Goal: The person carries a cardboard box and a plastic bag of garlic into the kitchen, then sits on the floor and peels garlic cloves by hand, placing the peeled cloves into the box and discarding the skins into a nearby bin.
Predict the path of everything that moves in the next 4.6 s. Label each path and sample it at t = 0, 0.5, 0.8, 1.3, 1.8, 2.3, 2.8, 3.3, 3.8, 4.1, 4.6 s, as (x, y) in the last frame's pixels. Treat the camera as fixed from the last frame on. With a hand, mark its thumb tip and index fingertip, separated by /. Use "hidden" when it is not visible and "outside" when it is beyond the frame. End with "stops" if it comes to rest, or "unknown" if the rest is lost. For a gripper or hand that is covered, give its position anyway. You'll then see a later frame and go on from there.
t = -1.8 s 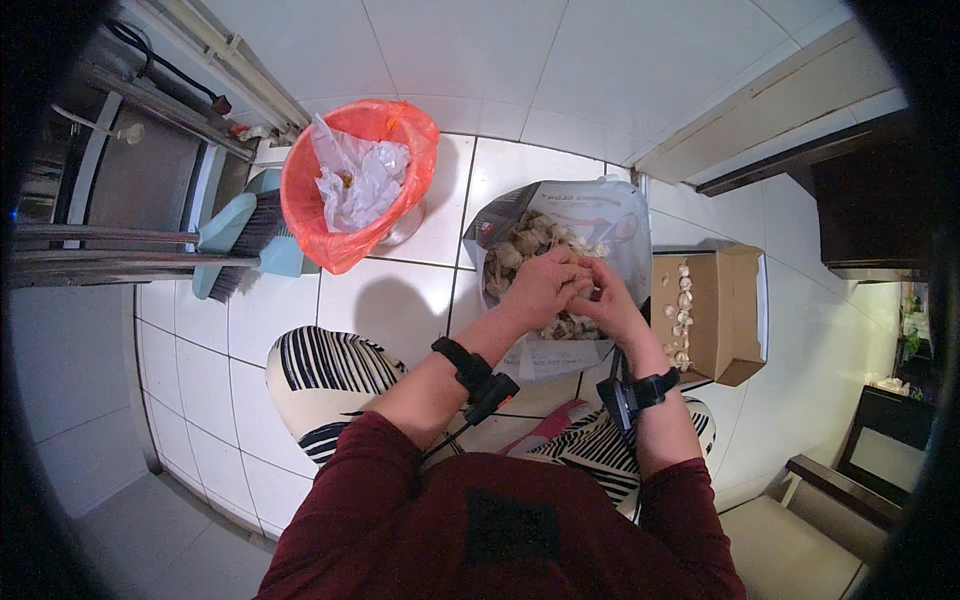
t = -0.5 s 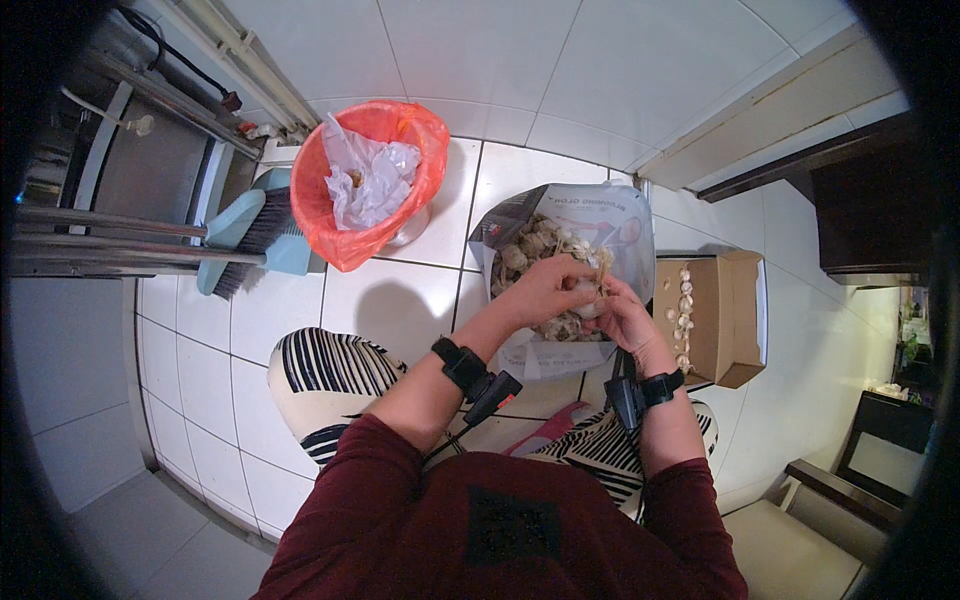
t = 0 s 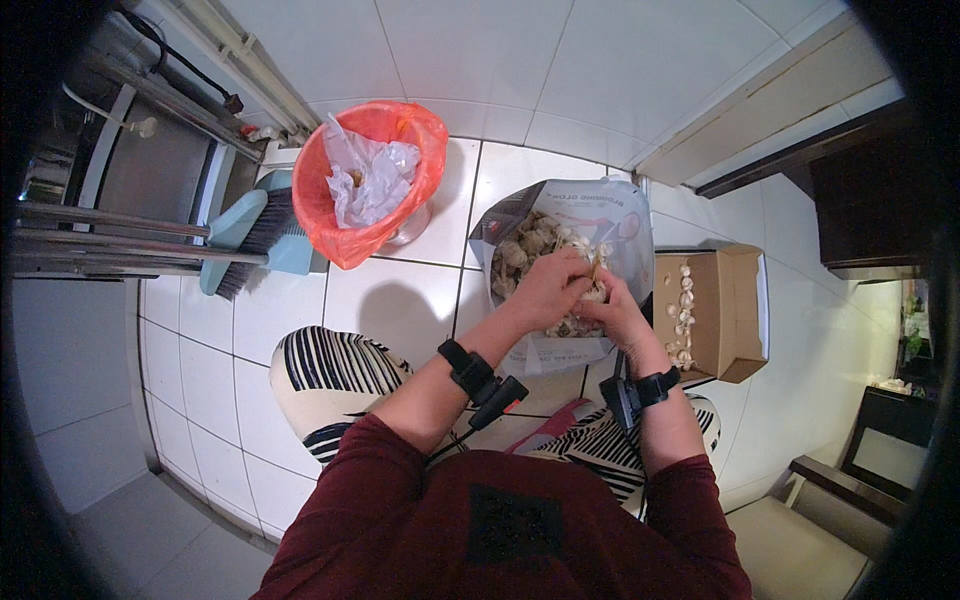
white garlic bulb with stem: (594, 291) (588, 282) (594, 276) (588, 275) (596, 270) (589, 273) (592, 267) (587, 269) (584, 271) (583, 277) (594, 261)
left hand: (585, 282)/(585, 279) (541, 254)/(542, 257) (575, 266)/(560, 260) (575, 270)/(564, 260) (553, 258)/(545, 258) (572, 279)/(567, 273) (573, 276)/(572, 270) (566, 271)/(569, 263) (570, 272)/(564, 270) (568, 274)/(564, 270) (549, 273)/(548, 261)
right hand: (572, 308)/(571, 275) (571, 303)/(580, 262) (573, 294)/(585, 258) (577, 292)/(580, 254) (581, 292)/(595, 251) (577, 299)/(587, 255) (582, 285)/(590, 243) (607, 265)/(590, 239) (591, 280)/(585, 245) (590, 287)/(582, 251) (602, 266)/(598, 242)

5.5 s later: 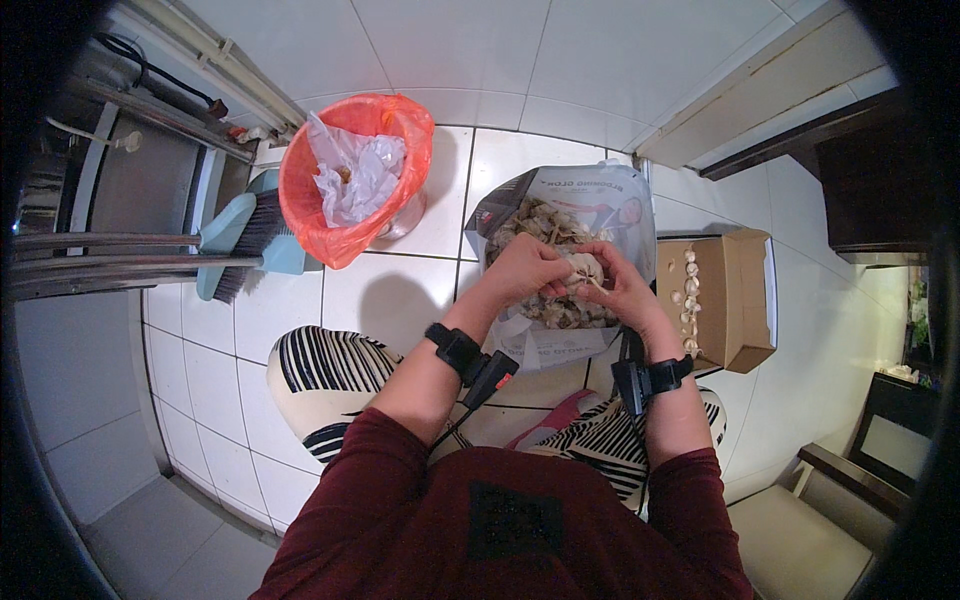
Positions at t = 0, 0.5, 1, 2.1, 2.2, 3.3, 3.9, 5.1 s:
left hand: (567, 269)/(566, 281) (567, 258)/(566, 257) (561, 258)/(558, 265) (572, 262)/(567, 272) (572, 263)/(569, 272) (565, 260)/(564, 255) stops
right hand: (574, 291)/(576, 249) (581, 274)/(579, 239) (588, 272)/(578, 237) (581, 277)/(583, 239) (580, 279)/(582, 239) (580, 292)/(584, 237) (576, 294)/(580, 236) (577, 285)/(583, 242)

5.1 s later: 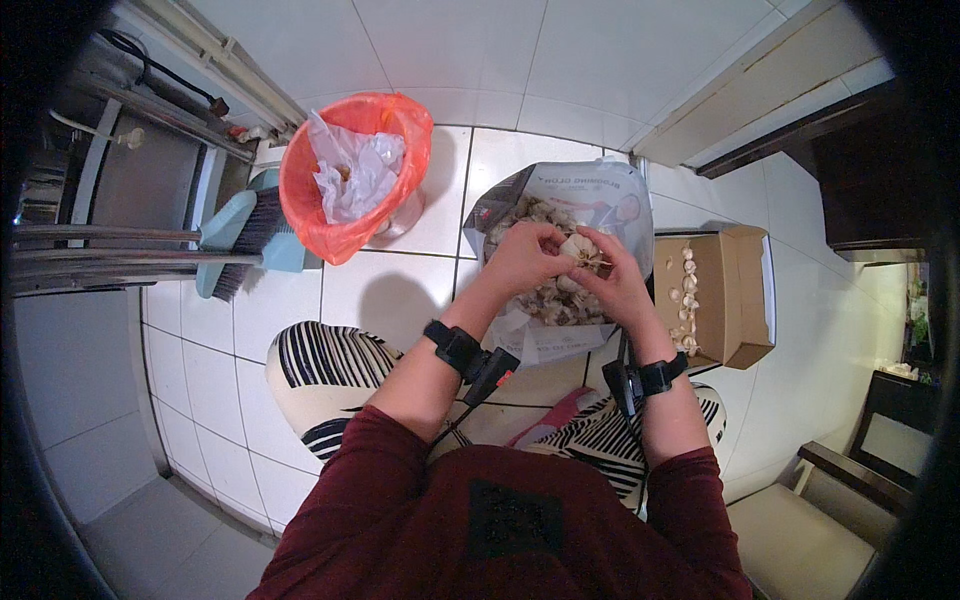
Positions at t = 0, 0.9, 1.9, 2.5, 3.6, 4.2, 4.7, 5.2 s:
white garlic bulb with stem: (581, 252) (586, 247) (588, 258) (590, 261) (600, 260) (578, 262) (556, 264) (571, 270)
left hand: (568, 264)/(564, 249) (568, 241)/(562, 228) (572, 259)/(571, 257) (575, 255)/(573, 250) (583, 227)/(591, 219) (630, 248)/(632, 234) (544, 265)/(539, 260) (563, 270)/(553, 261)
right hand: (574, 272)/(579, 230) (586, 265)/(591, 226) (574, 275)/(582, 237) (577, 280)/(582, 240) (588, 267)/(592, 248) (552, 248)/(552, 231) (536, 286)/(532, 244) (551, 287)/(555, 249)

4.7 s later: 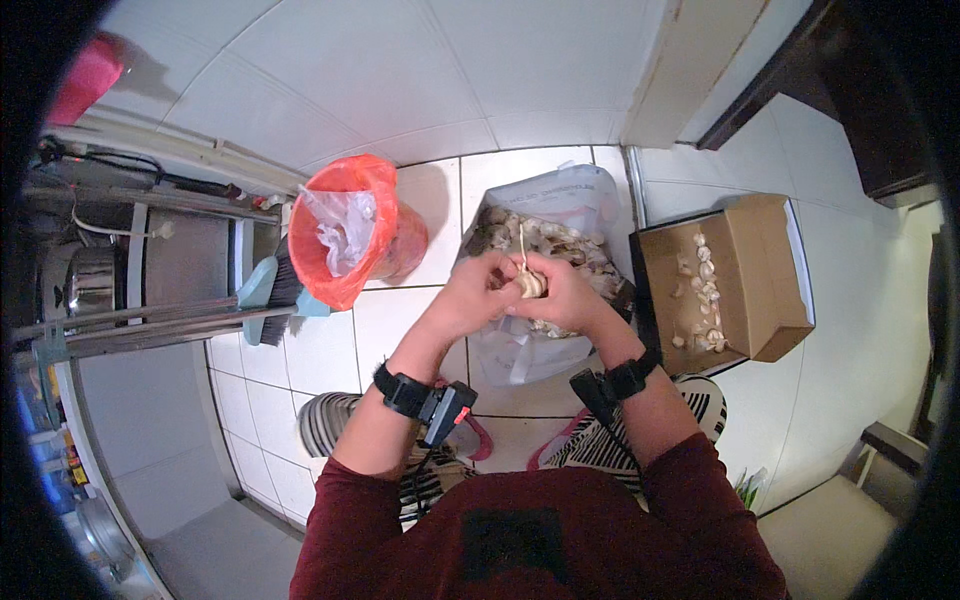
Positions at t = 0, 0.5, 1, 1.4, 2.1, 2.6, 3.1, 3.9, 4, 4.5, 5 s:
white garlic bulb with stem: (530, 283) (547, 287) (540, 259) (540, 277) (544, 286) (550, 276) (551, 284) (572, 299) (582, 292) (573, 288) (578, 263)
handful of garlic cloves: hidden hidden hidden hidden hidden (492, 305) (510, 290) (601, 300) (613, 301) (667, 308) hidden
left hand: (517, 286)/(515, 282) (539, 289)/(531, 281) (527, 275)/(526, 266) (531, 275)/(530, 264) (536, 279)/(534, 276) (521, 268)/(529, 264) (531, 281)/(533, 272) (564, 289)/(565, 289) (559, 279)/(567, 281) (675, 261)/(683, 262) (558, 260)/(559, 254)
right hand: (508, 309)/(505, 268) (526, 307)/(529, 269) (527, 287)/(537, 234) (532, 307)/(533, 254) (548, 306)/(535, 262) (550, 304)/(541, 254) (553, 308)/(541, 267) (573, 314)/(567, 277) (580, 306)/(578, 275) (563, 292)/(568, 280) (568, 277)/(569, 252)

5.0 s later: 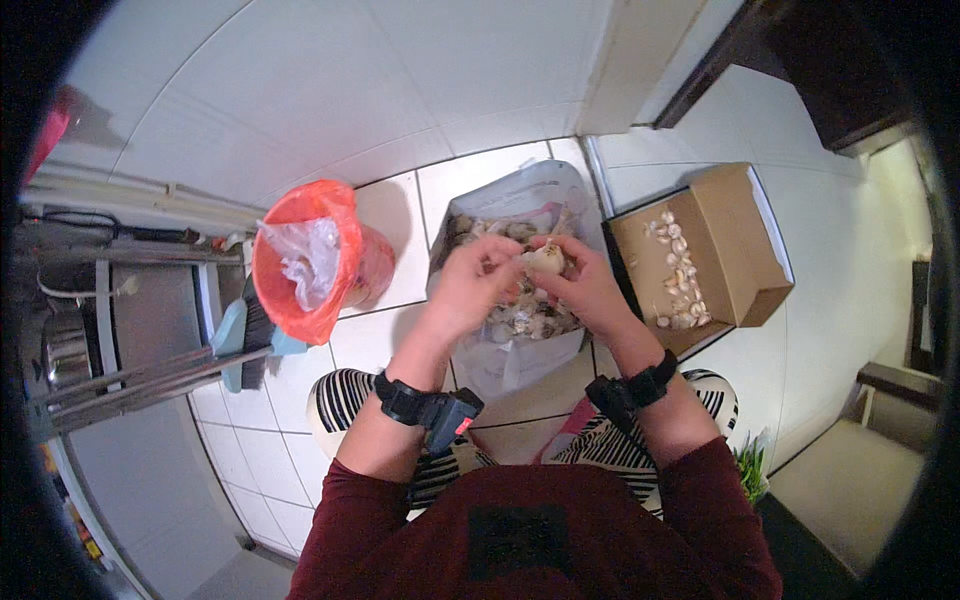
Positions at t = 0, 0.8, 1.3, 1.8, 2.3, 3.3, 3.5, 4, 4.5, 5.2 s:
white garlic bulb with stem: (543, 261) (507, 282) (509, 275) (514, 270) (512, 271) (507, 268) (519, 265) (517, 280) hidden hidden
handful of garlic cloves: hidden hidden (472, 294) (472, 283) (476, 292) (481, 281) (472, 281) (543, 272) (612, 264) hidden
left hand: (521, 262)/(522, 254) (500, 287)/(496, 281) (475, 280)/(485, 277) (505, 280)/(497, 275) (481, 265)/(487, 263) (449, 240)/(504, 258) (445, 235)/(499, 261) (501, 266)/(508, 274) (624, 261)/(622, 235) (454, 333)/(446, 311)
right hand: (534, 277)/(532, 251) (502, 302)/(497, 264) (497, 299)/(497, 267) (505, 282)/(496, 256) (509, 276)/(498, 261) (519, 260)/(516, 262) (525, 254)/(520, 263) (530, 258)/(525, 268) (527, 303)/(528, 278) (532, 265)/(525, 241)

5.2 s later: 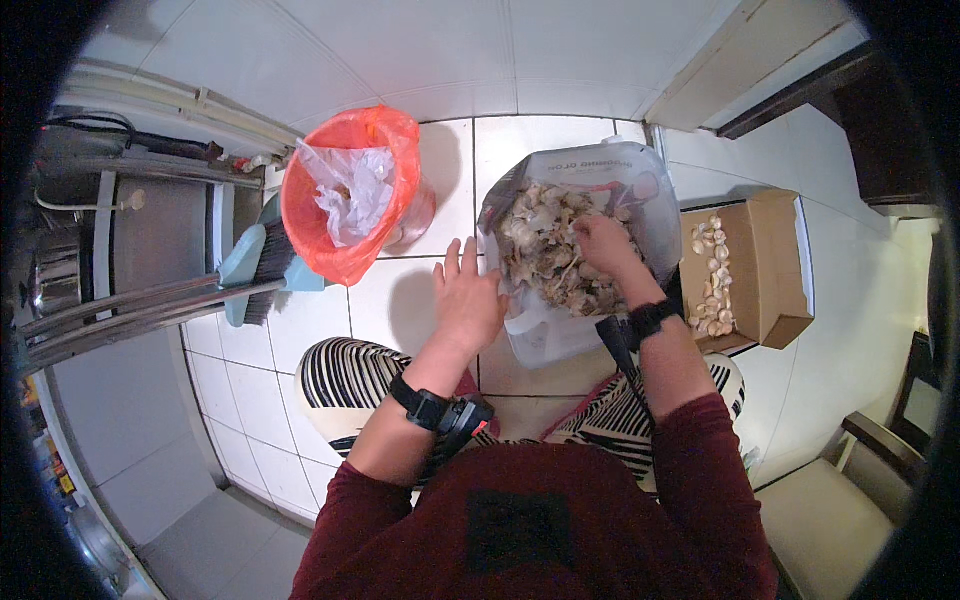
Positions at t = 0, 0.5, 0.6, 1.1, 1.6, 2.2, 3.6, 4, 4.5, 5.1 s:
whole white garlic bulb: hidden hidden hidden (602, 259) (591, 272) (587, 260) (601, 267) (621, 247) (603, 244) (579, 257)
left hand: (500, 297)/(494, 271) (492, 308)/(478, 276) (497, 308)/(484, 278) (564, 283)/(556, 244) (581, 251)/(592, 260) (586, 252)/(572, 254) (596, 262)/(584, 281) (575, 260)/(555, 253) (592, 273)/(580, 223) (564, 238)/(563, 240)
right hand: (582, 241)/(579, 215) (589, 278)/(586, 263) (580, 289)/(579, 276) (603, 240)/(592, 251) (591, 281)/(589, 245) (595, 249)/(579, 236) (618, 238)/(598, 242) (639, 224)/(615, 230) (609, 242)/(594, 235) (574, 282)/(576, 231)

